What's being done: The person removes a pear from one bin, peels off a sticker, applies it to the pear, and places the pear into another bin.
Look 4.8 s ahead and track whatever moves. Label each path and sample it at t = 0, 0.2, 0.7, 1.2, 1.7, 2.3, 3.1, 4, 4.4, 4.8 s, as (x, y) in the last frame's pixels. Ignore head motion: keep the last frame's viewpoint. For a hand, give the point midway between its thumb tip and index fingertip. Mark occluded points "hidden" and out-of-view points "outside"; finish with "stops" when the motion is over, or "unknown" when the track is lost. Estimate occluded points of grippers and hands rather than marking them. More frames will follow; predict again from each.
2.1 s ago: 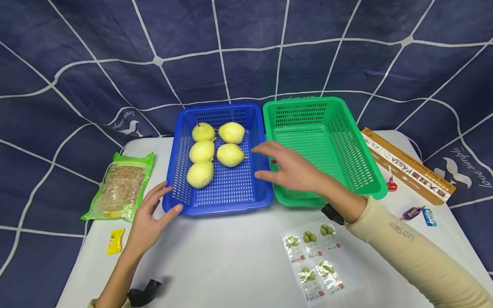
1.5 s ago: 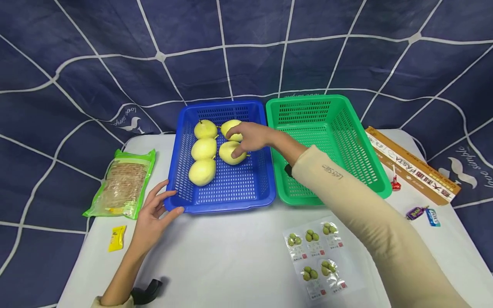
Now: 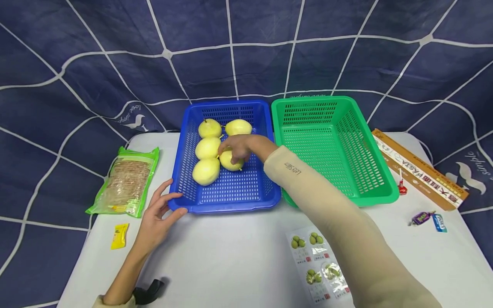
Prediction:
yellow pear: (233, 159) (232, 160) (231, 166) (227, 156) (248, 187) (260, 245) stops
left hand: (177, 205) (177, 205) (178, 204) (177, 204) (177, 204) (178, 203) (185, 220) (247, 249) stops
right hand: (222, 159) (221, 159) (218, 166) (214, 155) (243, 191) (255, 250) (261, 249) (280, 248) (301, 245) (297, 246)

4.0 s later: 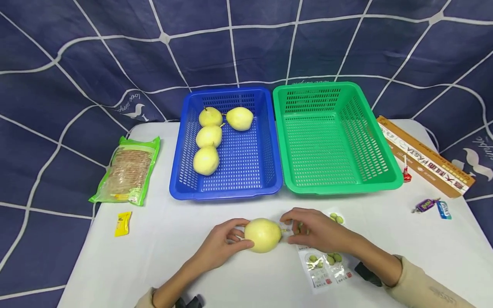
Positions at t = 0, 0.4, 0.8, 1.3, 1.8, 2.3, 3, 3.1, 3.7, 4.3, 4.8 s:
yellow pear: (263, 235) (262, 235) (262, 235) (262, 236) (262, 235) (262, 236) (264, 232) (263, 230) (263, 228) stops
white sticker with pear picture: (301, 237) (301, 237) (301, 237) (302, 236) (300, 235) (299, 238) (276, 242) (271, 241) (267, 237) (266, 226) (265, 228)
left hand: (248, 237) (247, 237) (247, 238) (247, 237) (247, 237) (247, 237) (252, 229) (252, 228) (254, 228) (253, 223) (259, 233)
right hand: (281, 236) (302, 233) (298, 234) (297, 235) (299, 232) (302, 232) (277, 237) (271, 236) (265, 229) stops

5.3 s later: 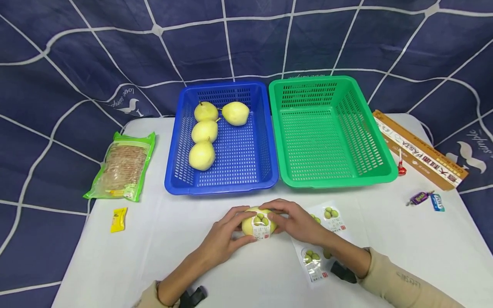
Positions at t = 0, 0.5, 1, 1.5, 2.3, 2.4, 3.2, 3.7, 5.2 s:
right hand: (260, 216) (259, 216) (260, 221) (263, 215) (281, 212) (291, 208) (373, 172) (371, 171) (375, 174)

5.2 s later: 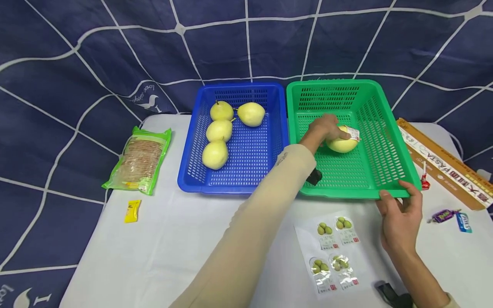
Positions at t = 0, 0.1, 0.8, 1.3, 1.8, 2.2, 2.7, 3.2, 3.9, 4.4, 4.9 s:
yellow pear: hidden (341, 139) (337, 135) (332, 134) stops
white sticker with pear picture: hidden (350, 132) (344, 130) (333, 128) stops
right hand: (395, 186) (394, 186) (392, 185) (393, 185) (394, 185) (394, 186) (395, 186) (394, 185) (330, 182) (233, 145) (202, 149)

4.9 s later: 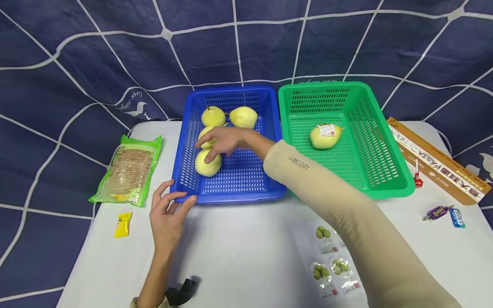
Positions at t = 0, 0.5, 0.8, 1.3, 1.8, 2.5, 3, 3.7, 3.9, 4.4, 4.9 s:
yellow pear: (208, 162) (207, 166) (208, 167) (206, 156) (219, 162) (266, 228) (269, 236) stops
left hand: (185, 199) (185, 199) (185, 199) (186, 199) (185, 199) (185, 199) (183, 199) (242, 233) (252, 231) (258, 234) (257, 232)
right hand: (195, 156) (197, 166) (196, 165) (195, 154) (213, 158) (265, 229) (265, 237) (267, 233) (269, 232) (278, 233) (316, 231)

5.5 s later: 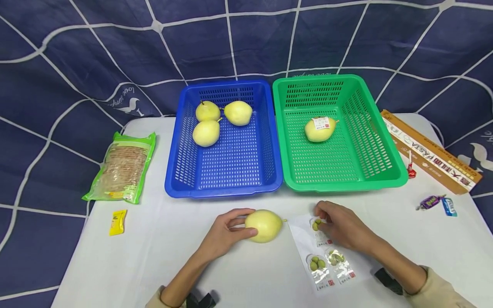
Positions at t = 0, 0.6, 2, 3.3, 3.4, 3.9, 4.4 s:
white sticker with pear picture: (321, 231) (298, 238) (261, 224) (264, 227) (264, 227) (264, 227) (261, 224)
left hand: (253, 226) (252, 224) (251, 224) (256, 240) (257, 240) (258, 234) (257, 227)
right hand: (318, 226) (294, 234) (259, 228) (261, 217) stops

